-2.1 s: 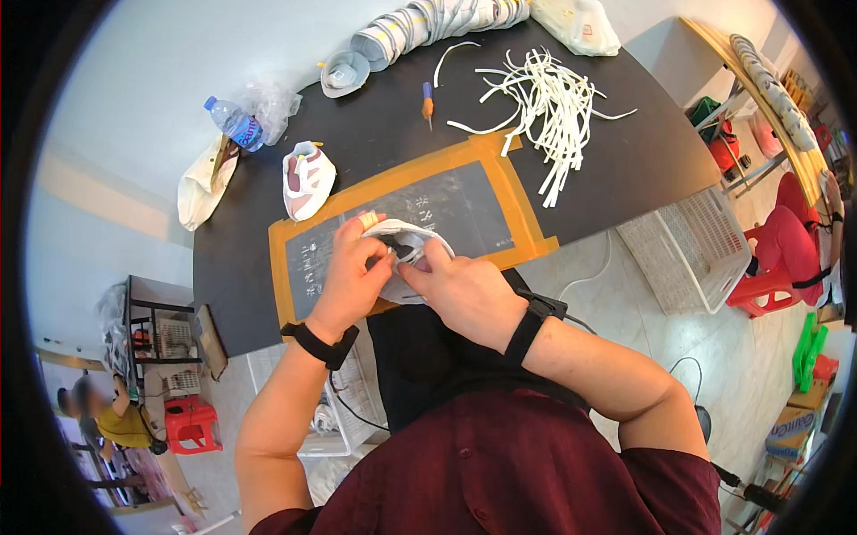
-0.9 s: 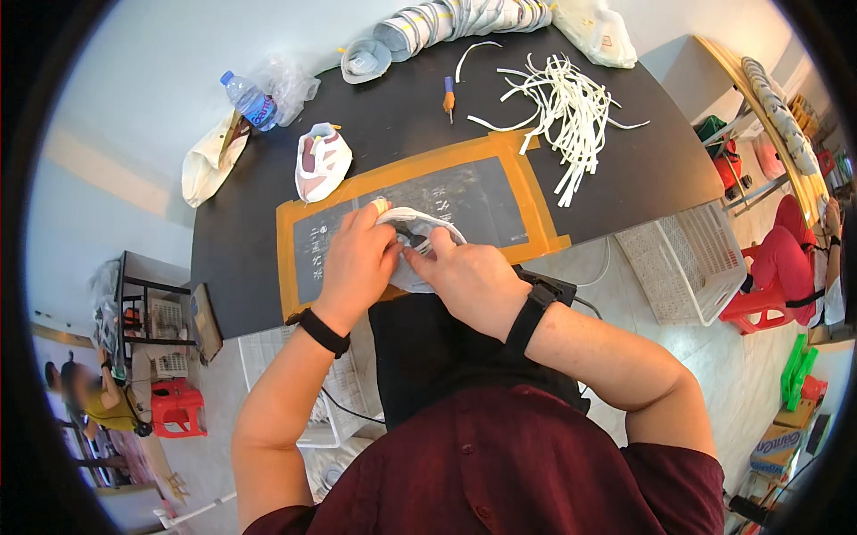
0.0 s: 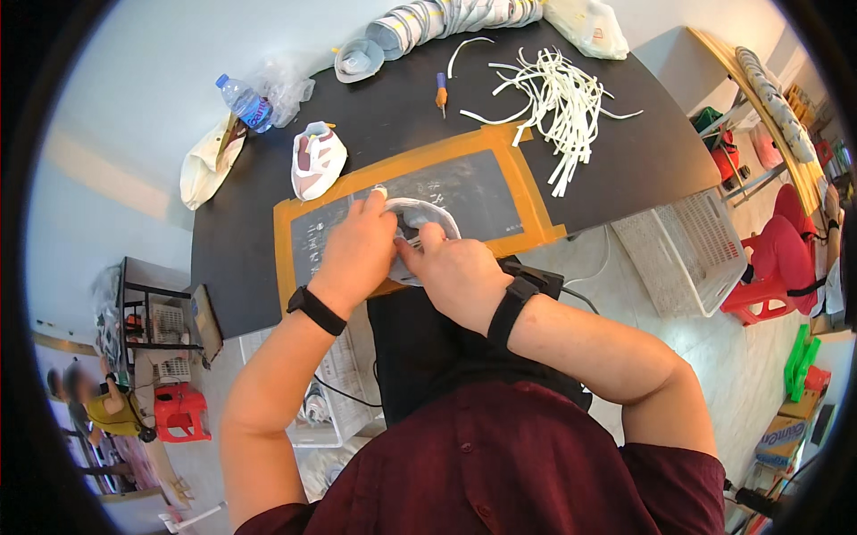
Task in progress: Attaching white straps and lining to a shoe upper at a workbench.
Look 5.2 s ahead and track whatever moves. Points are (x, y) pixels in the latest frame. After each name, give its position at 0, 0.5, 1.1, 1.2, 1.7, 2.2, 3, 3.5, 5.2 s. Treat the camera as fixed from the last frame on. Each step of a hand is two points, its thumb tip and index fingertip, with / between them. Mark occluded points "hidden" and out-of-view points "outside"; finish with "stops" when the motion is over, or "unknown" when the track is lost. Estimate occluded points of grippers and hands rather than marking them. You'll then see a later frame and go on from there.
white and pink shoe upper: (418, 234) (405, 230) (407, 228) (407, 229) (410, 226) (406, 224) (414, 319) (428, 348) hidden
left hand: (384, 245)/(385, 235) (381, 229)/(381, 220) (378, 233)/(377, 227) (379, 230)/(379, 226) (383, 225)/(383, 219) (378, 229)/(381, 225) (343, 293)/(393, 290) (398, 302)/(414, 312) (286, 207)/(291, 180)
right hand: (433, 268)/(407, 239) (421, 261)/(398, 233) (419, 262)/(398, 231) (421, 263)/(398, 229) (418, 254)/(397, 225) (413, 255)/(399, 229) (441, 306)/(431, 309) (459, 324)/(454, 355) (448, 354)/(443, 348)

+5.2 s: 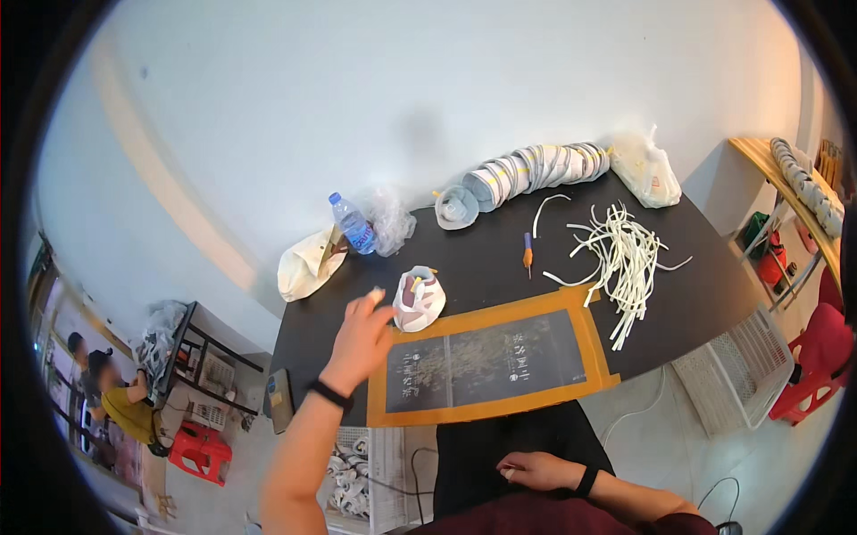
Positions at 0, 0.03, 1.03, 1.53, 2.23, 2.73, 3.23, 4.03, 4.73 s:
white and pink shoe upper: (419, 298) (419, 298) (472, 361) (493, 442) (483, 460) (481, 456) (475, 427) (473, 420) (400, 385)
left hand: (387, 333)/(394, 312) (387, 322)/(396, 301) (416, 378)/(413, 365) (462, 439)/(464, 417) (468, 447)/(466, 443) (480, 463)/(487, 448) (467, 445)/(473, 429) (474, 449)/(470, 432) (408, 413)/(407, 398)
right hand: (504, 475)/(500, 470) (505, 475)/(501, 470) (522, 438)/(536, 402) (504, 436)/(507, 404) (505, 459)/(499, 408) (502, 449)/(483, 412) (502, 454)/(502, 442) (502, 454)/(497, 446) (517, 435)/(515, 426)

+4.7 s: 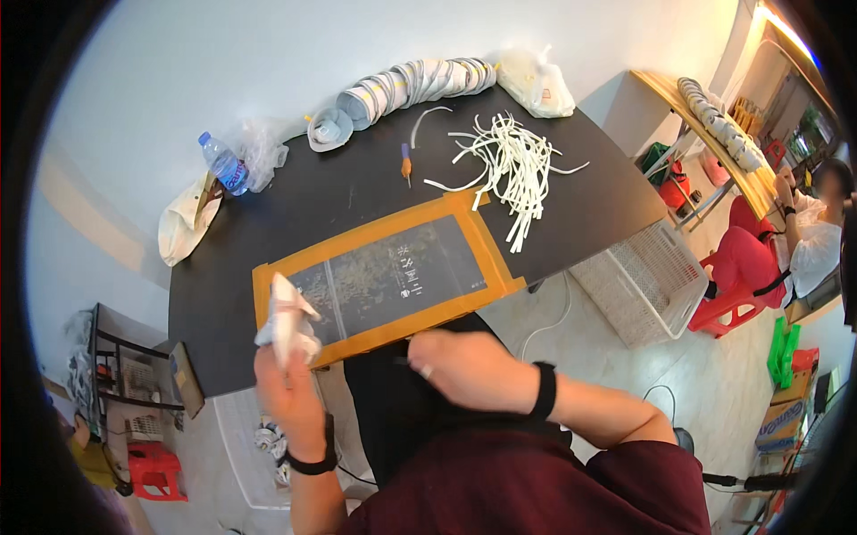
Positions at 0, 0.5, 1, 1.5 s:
white and pink shoe upper: (288, 322) (345, 315) (352, 295) (361, 301)
white strap: (457, 189) (447, 185) (407, 215) (388, 291)
small green-handled tool: (406, 361) (409, 341) (412, 321) (416, 301)
left hand: (305, 355)/(300, 338) (325, 346)/(323, 322) (336, 319)/(335, 304) (352, 326)/(351, 317)
right hand: (427, 358)/(422, 349) (447, 181)/(445, 172) (411, 216)/(409, 214) (394, 311)/(393, 306)

